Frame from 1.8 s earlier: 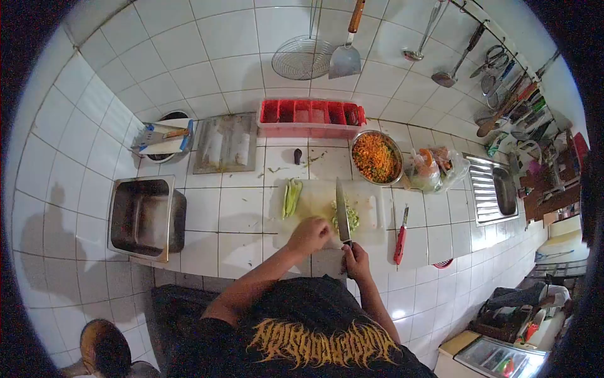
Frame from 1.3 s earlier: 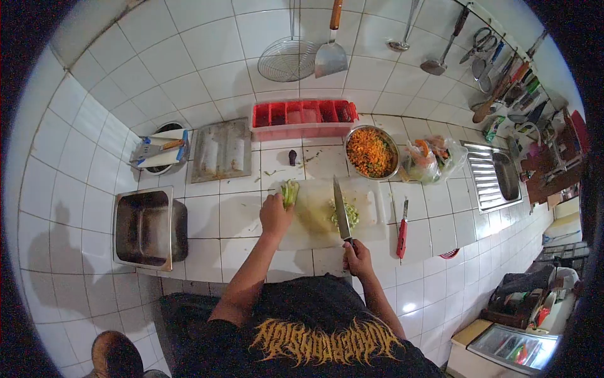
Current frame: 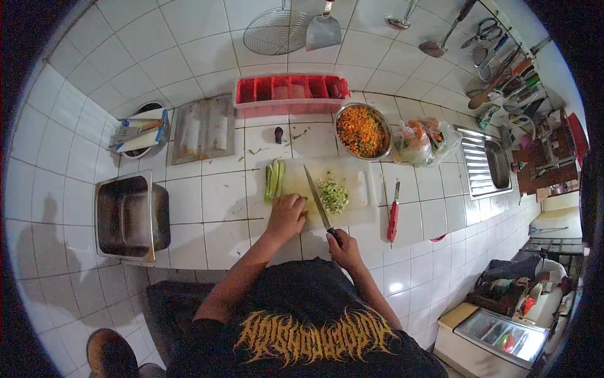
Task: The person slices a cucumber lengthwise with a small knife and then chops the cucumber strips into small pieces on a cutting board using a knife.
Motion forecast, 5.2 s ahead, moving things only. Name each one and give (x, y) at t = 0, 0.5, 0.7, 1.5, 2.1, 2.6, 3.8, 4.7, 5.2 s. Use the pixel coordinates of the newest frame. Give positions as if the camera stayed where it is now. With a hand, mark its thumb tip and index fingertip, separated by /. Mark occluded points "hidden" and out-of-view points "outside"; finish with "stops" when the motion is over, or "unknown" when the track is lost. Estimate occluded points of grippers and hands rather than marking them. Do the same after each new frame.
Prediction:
large black-handled chef's knife: (319, 203) (312, 202) (326, 200) (313, 189) (311, 188) (310, 189) (308, 192) (304, 193) (320, 190)
left hand: (306, 214)/(305, 201) (290, 214)/(290, 208) (294, 211)/(292, 207) (305, 209)/(307, 201) (305, 209)/(307, 202) (305, 209)/(306, 203) (300, 211)/(301, 204) (298, 208)/(298, 204) (297, 213)/(299, 205)
right hand: (328, 236)/(331, 241) (321, 232)/(324, 234) (331, 229)/(334, 232) (321, 216)/(326, 218) (319, 216)/(327, 221) (316, 217)/(324, 221) (316, 220)/(325, 225) (309, 218)/(318, 223) (323, 216)/(329, 219)

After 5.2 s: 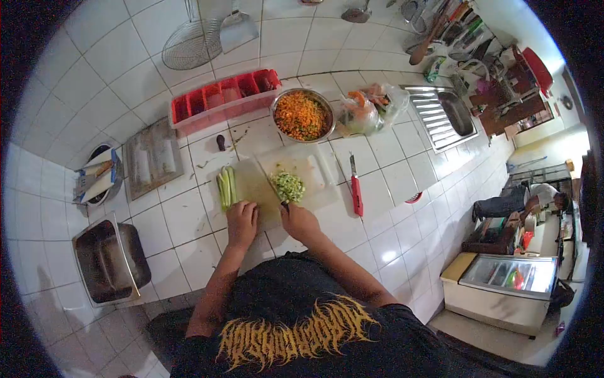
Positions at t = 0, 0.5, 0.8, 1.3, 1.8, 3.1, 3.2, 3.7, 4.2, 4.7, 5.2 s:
large black-handled chef's knife: (272, 185) (264, 194) (263, 195) (259, 192) (258, 195) (252, 196) (253, 197) (249, 196) (249, 195) (255, 195) (280, 198)
single pale green cucumber strip: (232, 185) (232, 185) (232, 185) (232, 185) (232, 185) (232, 185) (232, 185) (232, 185) (232, 185) (231, 185) (250, 168)
left hand: (256, 214)/(255, 205) (260, 208)/(258, 202) (260, 208)/(257, 201) (258, 210)/(258, 201) (256, 213)/(253, 203) (253, 213)/(252, 205) (253, 211)/(249, 201) (252, 214)/(249, 203) (252, 214)/(249, 204) (255, 214)/(250, 206) (265, 189)/(258, 181)
right hand: (281, 209)/(289, 211) (275, 219)/(285, 221) (274, 220)/(286, 221) (271, 218)/(282, 219) (270, 220)/(282, 221) (265, 220)/(276, 222) (266, 220)/(278, 222) (263, 222)/(275, 222) (263, 222)/(275, 223) (267, 219)/(278, 220) (287, 215)/(296, 217)

